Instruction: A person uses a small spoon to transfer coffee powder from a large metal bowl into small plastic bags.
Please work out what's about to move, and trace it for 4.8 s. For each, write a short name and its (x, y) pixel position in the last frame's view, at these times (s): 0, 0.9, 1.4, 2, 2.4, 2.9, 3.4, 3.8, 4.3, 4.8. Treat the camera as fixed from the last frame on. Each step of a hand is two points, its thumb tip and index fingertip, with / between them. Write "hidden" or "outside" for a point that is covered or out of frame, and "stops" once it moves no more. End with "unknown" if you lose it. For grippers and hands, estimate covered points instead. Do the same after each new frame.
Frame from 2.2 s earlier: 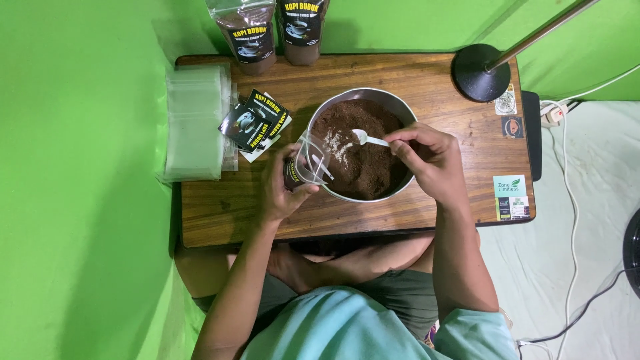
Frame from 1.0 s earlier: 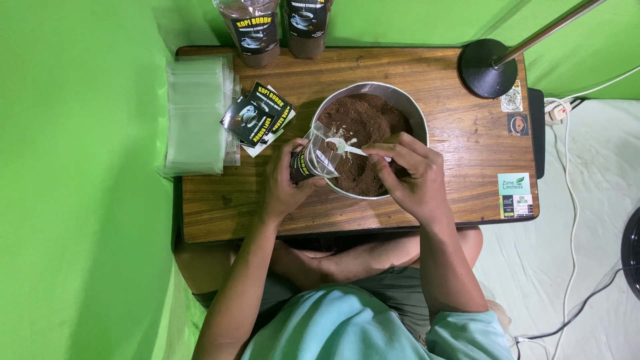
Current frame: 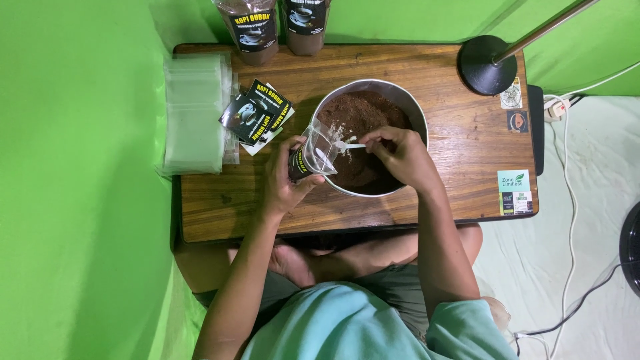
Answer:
small white plastic spoon: (350, 146) (354, 142) (367, 124) (348, 144) (370, 129) (350, 144) (348, 139) (361, 117) (353, 140) (351, 138)
right hand: (375, 149)/(363, 145) (385, 147)/(372, 144) (403, 130)/(386, 131) (369, 148)/(359, 144) (397, 136)/(386, 132) (384, 151)/(370, 147) (394, 147)/(370, 141) (391, 129)/(376, 122) (379, 144)/(366, 139) (385, 142)/(369, 138)

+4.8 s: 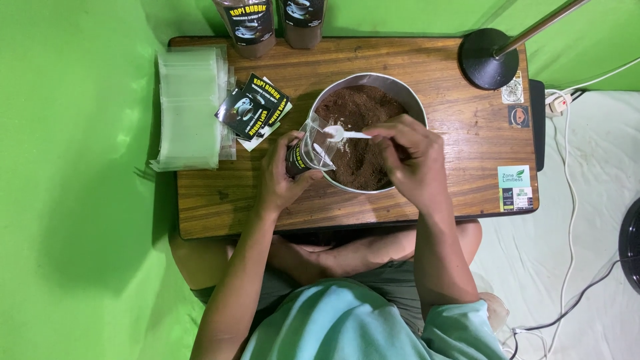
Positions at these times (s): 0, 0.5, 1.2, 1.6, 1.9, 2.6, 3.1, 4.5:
small white plastic spoon: (348, 134) (357, 122) (346, 137) (371, 129) (361, 135) (345, 138) (372, 125) hidden
right hand: (383, 139)/(366, 135) (400, 129)/(379, 125) (368, 140)/(357, 136) (398, 133)/(386, 128) (397, 138)/(381, 134) (392, 144)/(364, 139) (386, 130)/(376, 127) (411, 114)/(413, 124)

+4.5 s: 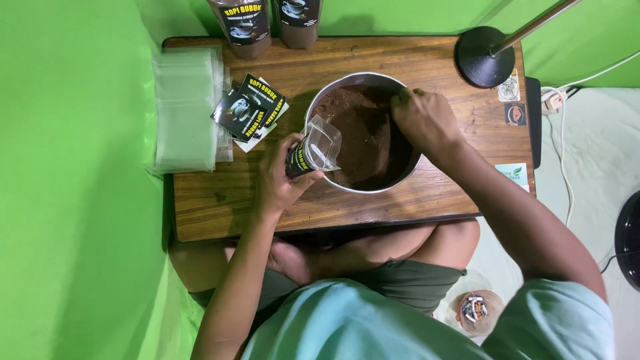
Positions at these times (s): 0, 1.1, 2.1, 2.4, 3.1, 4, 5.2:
small white plastic spoon: hidden (348, 140) (385, 124) (394, 121) hidden (377, 182) (349, 152)
right hand: (409, 112)/(411, 121) (368, 135)/(372, 142) (394, 122)/(397, 128) (403, 118)/(406, 122) (419, 155)/(413, 166) (384, 171)/(384, 171) (363, 150)/(360, 144)

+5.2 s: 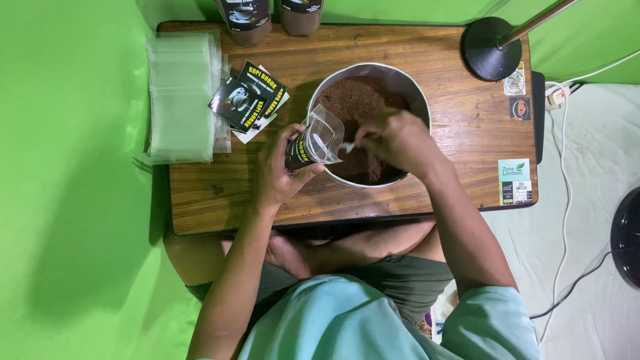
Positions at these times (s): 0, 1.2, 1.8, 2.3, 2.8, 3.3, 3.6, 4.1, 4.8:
small white plastic spoon: (349, 146) hidden (363, 131) (357, 98) (387, 161) (384, 81) (371, 109) (352, 153) hidden
right hand: (363, 144)/(360, 138) (368, 84)/(365, 88) (382, 118)/(375, 121) (371, 108)/(366, 112) (403, 153)/(399, 150) (395, 76)/(399, 74) (376, 127)/(377, 125) (363, 146)/(366, 145) (342, 139)/(344, 136)

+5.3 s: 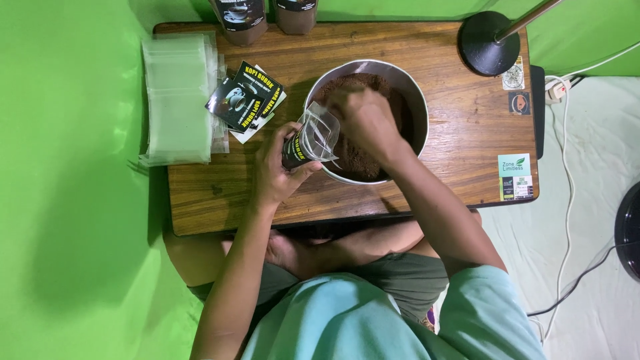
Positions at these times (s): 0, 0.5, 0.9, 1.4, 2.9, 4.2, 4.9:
small white plastic spoon: hidden (392, 86) (356, 77) (375, 144) (383, 148) (378, 166) (364, 102)
right hand: (330, 98)/(331, 101) (407, 87)/(411, 91) (386, 78)/(386, 85) (392, 138)/(390, 135) (400, 137)/(401, 143) (399, 145)/(404, 156) (386, 101)/(384, 111)

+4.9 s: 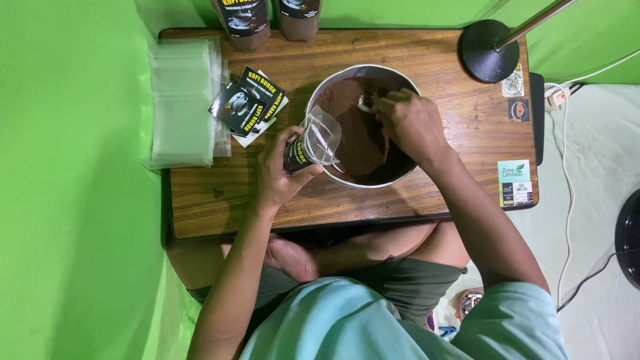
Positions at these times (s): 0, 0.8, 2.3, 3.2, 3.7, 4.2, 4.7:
small white plastic spoon: (366, 108) (338, 116) (360, 102) (370, 160) (370, 91) (357, 116) (344, 89)
right hand: (388, 107)/(386, 117) (354, 103)/(355, 115) (376, 111)/(375, 103) (384, 151)/(382, 148) (385, 93)/(386, 93) (373, 117)/(373, 117) (360, 84)/(363, 95)

